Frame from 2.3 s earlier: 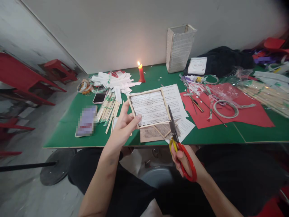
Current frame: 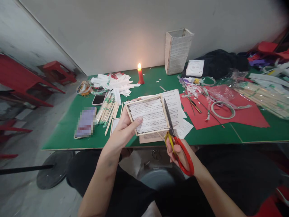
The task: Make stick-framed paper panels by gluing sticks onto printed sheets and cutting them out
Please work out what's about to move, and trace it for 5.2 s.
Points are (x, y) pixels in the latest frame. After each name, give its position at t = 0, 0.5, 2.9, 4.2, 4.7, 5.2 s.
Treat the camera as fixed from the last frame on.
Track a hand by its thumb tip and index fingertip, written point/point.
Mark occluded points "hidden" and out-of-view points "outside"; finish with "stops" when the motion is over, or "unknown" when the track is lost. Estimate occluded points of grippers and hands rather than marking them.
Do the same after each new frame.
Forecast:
red and yellow scissors: (174, 140) (174, 140) (200, 141) (198, 134) (211, 122) (215, 140)
stick-framed paper panel: (148, 116) (148, 116) (172, 126) (174, 121) (171, 121) (144, 134)
left hand: (144, 117)/(139, 98) (144, 117)/(139, 97) (173, 117)/(176, 116) (178, 112)/(181, 112) (174, 112)/(176, 111) (142, 127)/(143, 124)
right hand: (167, 145)/(170, 151) (164, 146)/(170, 152) (199, 140)/(186, 145) (189, 133)/(189, 141) (211, 120)/(201, 132) (200, 140)/(211, 148)

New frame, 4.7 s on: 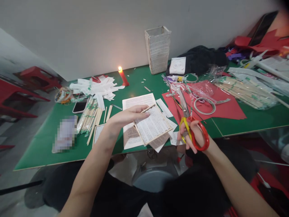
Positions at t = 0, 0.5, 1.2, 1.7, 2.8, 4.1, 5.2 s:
red and yellow scissors: (190, 122) (197, 138) (236, 137) (214, 123) (208, 135) (187, 129) (175, 111)
stick-framed paper panel: (152, 125) (127, 141) (135, 127) (135, 127) (135, 127) (132, 121) (129, 128)
printed sheet with stick frame: (159, 141) (159, 141) (159, 141) (159, 141) (159, 141) (157, 124) (134, 111)
wide printed paper offcut: (176, 139) (176, 139) (204, 135) (189, 124) hidden hidden hidden
narrow paper strip: (164, 108) (164, 108) (165, 112) (163, 118) hidden hidden hidden
left hand: (152, 115)/(156, 114) (122, 134)/(126, 130) (165, 110)/(163, 107) (165, 105)/(166, 113) (91, 77)/(86, 72) (136, 135)/(140, 126) (132, 121)/(133, 112)
right hand: (188, 121)/(182, 132) (184, 139)/(194, 146) (199, 137)/(218, 143) (183, 127)/(202, 128) (184, 140)/(198, 143) (176, 135)/(182, 136) (157, 119)/(168, 119)

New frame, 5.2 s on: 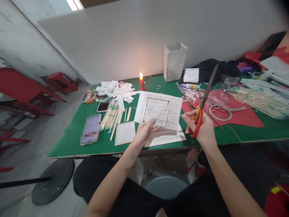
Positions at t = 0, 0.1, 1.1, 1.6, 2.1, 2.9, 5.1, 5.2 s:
red and yellow scissors: (200, 112) (197, 118) (169, 146) (168, 143) (168, 141) (172, 140) (176, 127) (175, 127)
printed sheet with stick frame: (156, 112) (151, 108) (142, 102) (140, 101) (141, 102) (150, 106) (157, 113) (157, 113)
left hand: (156, 119)/(155, 112) (151, 116)/(149, 108) (141, 112)/(141, 103) (139, 112)/(138, 103) (140, 112)/(138, 103) (150, 117)/(149, 108) (158, 121)/(158, 115) (158, 122)/(158, 115)
right hand: (184, 118)/(192, 119) (185, 126)/(186, 126) (165, 145)/(162, 151) (167, 148)/(163, 152) (164, 151)/(166, 157) (176, 150)/(164, 144) (175, 127)/(167, 140) (172, 126)/(168, 140)

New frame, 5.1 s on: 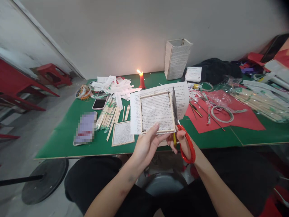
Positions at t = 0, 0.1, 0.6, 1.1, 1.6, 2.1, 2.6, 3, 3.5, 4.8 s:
red and yellow scissors: (179, 130) (179, 129) (179, 128) (185, 126) (190, 123) (190, 140) (184, 148) (183, 148) (184, 147) (183, 145)
printed sheet with stick frame: (157, 113) (157, 113) (157, 113) (165, 118) (158, 116) (145, 108) (142, 107) (147, 112) stops
left hand: (160, 123)/(160, 116) (160, 123)/(160, 116) (160, 123)/(160, 119) (169, 128)/(167, 119) (161, 125)/(158, 116) (131, 103)/(128, 92) (127, 102)/(124, 91) (133, 104)/(129, 92) (135, 105)/(131, 93) (141, 110)/(134, 94)

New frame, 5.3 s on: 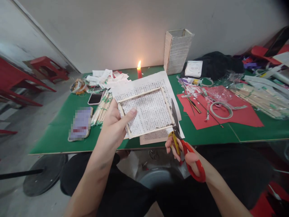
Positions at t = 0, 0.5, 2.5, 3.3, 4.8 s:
red and yellow scissors: (180, 140) (180, 138) hidden (183, 132) (198, 113)
printed sheet with stick frame: (146, 113) (147, 114) (159, 126) (159, 119) (153, 110)
left hand: (139, 108)/(130, 88) (140, 110)/(131, 89) (152, 118)/(148, 96) (153, 113)/(151, 99) (152, 118)/(152, 106)
right hand: (191, 153)/(167, 147) (184, 144)/(175, 151) unknown

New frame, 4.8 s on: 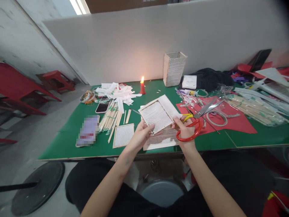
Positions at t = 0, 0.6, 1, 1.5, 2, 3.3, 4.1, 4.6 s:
red and yellow scissors: (194, 119) (183, 155) (187, 151) (180, 155) (179, 148) (180, 147) (180, 154) (179, 145)
printed sheet with stick frame: (156, 117) (139, 105) (131, 102) (138, 105) (146, 112) (147, 112) (154, 116) (150, 114)
narrow paper strip: hidden (175, 119) (175, 124) (179, 125) (179, 125) (179, 125) hidden hidden
left hand: (155, 124)/(155, 114) (141, 119)/(132, 100) (137, 115)/(128, 100) (139, 118)/(131, 100) (146, 123)/(141, 105) (146, 124)/(144, 107) (153, 124)/(151, 110) (150, 121)/(147, 109)
right hand: (175, 115)/(182, 120) (190, 170)/(174, 160) (194, 157)/(179, 157) (184, 165)/(171, 165) (184, 155)/(171, 156) (182, 152)/(185, 162) (169, 147)/(166, 149) (169, 147)/(178, 144)

